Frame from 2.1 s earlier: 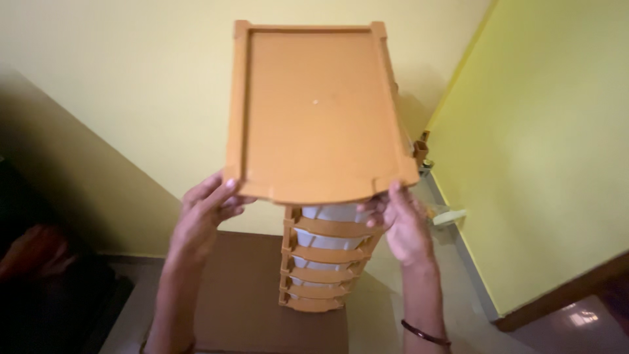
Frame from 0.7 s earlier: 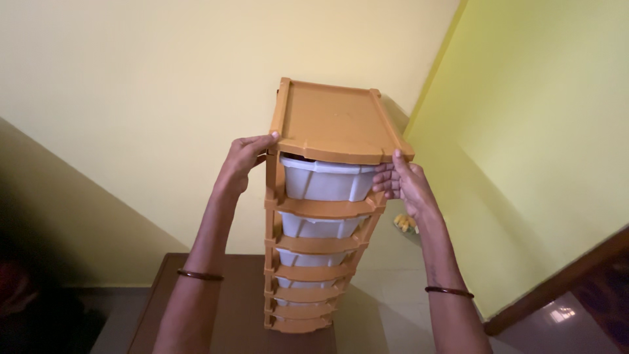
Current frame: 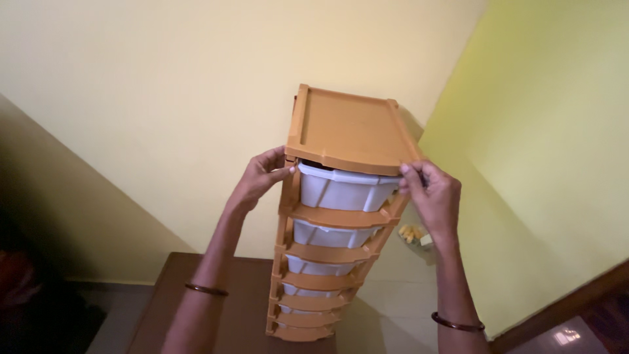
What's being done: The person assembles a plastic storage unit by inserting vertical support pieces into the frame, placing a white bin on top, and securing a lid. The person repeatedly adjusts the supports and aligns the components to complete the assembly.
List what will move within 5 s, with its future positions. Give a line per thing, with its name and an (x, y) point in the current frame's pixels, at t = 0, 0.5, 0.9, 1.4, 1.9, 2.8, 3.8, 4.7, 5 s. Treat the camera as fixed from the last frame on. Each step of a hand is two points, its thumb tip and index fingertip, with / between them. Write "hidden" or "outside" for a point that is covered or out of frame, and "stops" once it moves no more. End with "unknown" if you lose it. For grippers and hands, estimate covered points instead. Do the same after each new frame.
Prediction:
orange plastic lid: (352, 130) (352, 129) (352, 128) (350, 127) (351, 124) (351, 134) (358, 131) (359, 129) (368, 131)
left hand: (293, 169)/(294, 149) (295, 169)/(295, 148) (295, 167)/(297, 149) (304, 173)/(280, 127) (309, 172)/(295, 144) (303, 176)/(294, 148) (415, 183)/(424, 171) (413, 184)/(429, 154) (416, 185)/(436, 153)
right hand: (403, 168)/(402, 171) (335, 174)/(328, 148) (336, 172)/(328, 148) (331, 175)/(327, 151) (329, 176)/(327, 150) (409, 188)/(411, 170) (405, 189)/(405, 174) (413, 194)/(410, 171) (424, 179)/(433, 149)

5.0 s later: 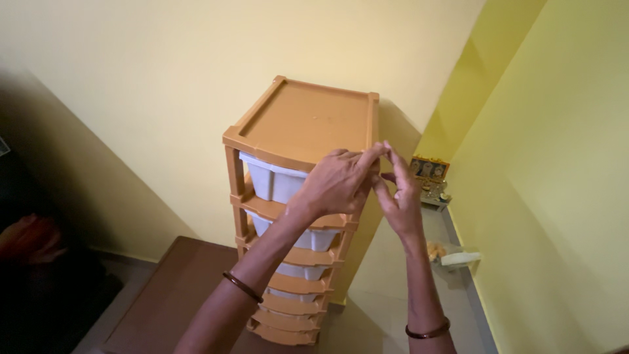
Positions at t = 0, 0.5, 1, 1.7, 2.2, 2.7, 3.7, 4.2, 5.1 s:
orange plastic lid: (313, 123) (311, 124) (306, 123) (305, 123) (306, 124) (306, 124) (324, 148) (324, 154) (320, 149)
left hand: (362, 184)/(381, 149) (248, 130)/(255, 124) (225, 141)/(243, 137) (229, 142)/(242, 140) (230, 146)/(243, 141) (216, 125)/(232, 124) (276, 85)/(283, 86) (281, 86)/(285, 92) (275, 84)/(278, 80)
right hand: (376, 178)/(385, 144) (351, 182)/(361, 159) (347, 182)/(363, 160) (343, 183)/(362, 165) (354, 184)/(363, 169) (421, 172)/(397, 154) (363, 105)/(370, 101) stops

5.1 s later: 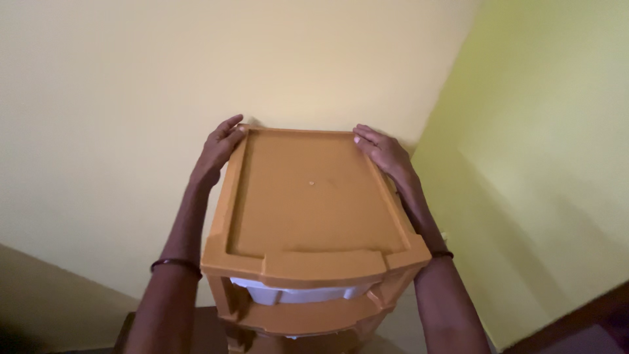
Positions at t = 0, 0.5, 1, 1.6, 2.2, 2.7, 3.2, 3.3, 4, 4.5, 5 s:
orange plastic lid: (313, 198) (309, 195) (309, 196) (316, 205) (318, 210) (315, 210) (312, 206) (311, 209) (302, 216) (305, 215) (307, 211)
left hand: (243, 127)/(243, 116) (269, 209)/(268, 184) (279, 225)/(249, 185) (270, 215)/(244, 222) (291, 216)/(253, 243) (276, 207)/(255, 222) (224, 257)/(226, 248) (233, 261)/(228, 245) (267, 306)/(248, 272) stops
right hand: (356, 140)/(355, 130) (346, 142)/(353, 139) (353, 138)/(353, 135) (369, 223)/(369, 208) (376, 241)/(371, 228) (374, 236)/(369, 224) (399, 213)/(398, 204) (390, 227)/(391, 216) (333, 316)/(356, 269) (340, 314)/(362, 271) (339, 308)/(361, 266)

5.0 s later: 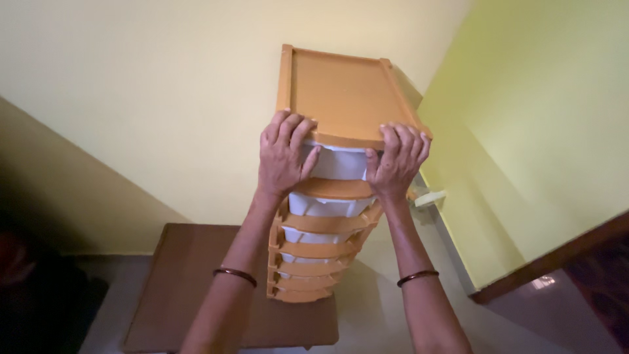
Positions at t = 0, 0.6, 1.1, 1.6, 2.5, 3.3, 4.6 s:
left hand: (319, 147)/(311, 121) (306, 162)/(257, 130) (312, 165)/(278, 139) (310, 163)/(278, 140) (303, 208)/(277, 186) (304, 208)/(278, 193) (294, 234)/(277, 226)
right hand: (368, 147)/(384, 127) (389, 177)/(435, 160) (370, 172)/(406, 153) (368, 170)/(405, 157) (356, 210)/(380, 188) (355, 209)/(380, 197) (346, 238)/(369, 227)

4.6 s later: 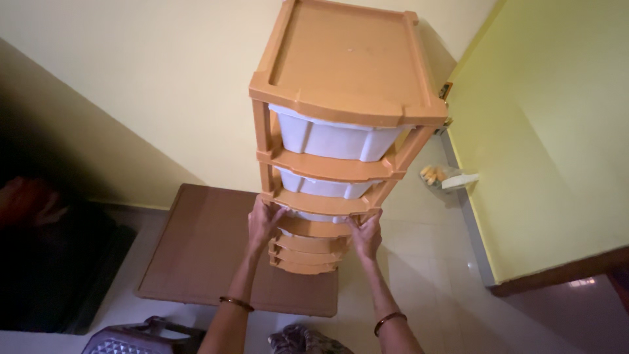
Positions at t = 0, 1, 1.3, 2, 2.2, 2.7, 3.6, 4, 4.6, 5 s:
left hand: (287, 209)/(270, 199) (284, 208)/(270, 195) (284, 209)/(269, 196) (290, 234)/(276, 213) (291, 231)/(278, 219) (287, 229)/(276, 221) (249, 122)/(256, 106) (249, 93)/(268, 92) (247, 98)/(269, 96) (251, 94)/(272, 100)
right hand: (344, 218)/(372, 209) (344, 219)/(364, 216) (346, 222)/(367, 214) (343, 246)/(360, 230) (340, 241)/(347, 237) (339, 241)/(349, 238) (441, 153)/(437, 139) (447, 130)/(414, 121) (444, 136)/(418, 122) (448, 133)/(419, 128)

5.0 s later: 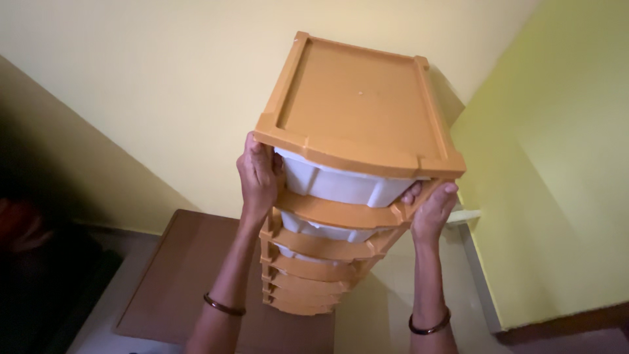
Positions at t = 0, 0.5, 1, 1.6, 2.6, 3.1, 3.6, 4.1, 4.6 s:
left hand: (253, 143)/(274, 147) (234, 191)/(256, 186) (247, 191)/(269, 206) (247, 195)/(270, 207) (252, 224)/(266, 216) (254, 228)/(267, 227) (254, 231)/(265, 230) (271, 271)/(266, 264) (269, 268)/(268, 264)
right hand: (457, 187)/(425, 177) (418, 229)/(406, 213) (411, 220)/(391, 215) (411, 222)/(392, 215) (388, 245)/(380, 234) (385, 248)/(374, 241) (379, 249)/(372, 246) (350, 283)/(356, 277) (351, 283)/(358, 275)

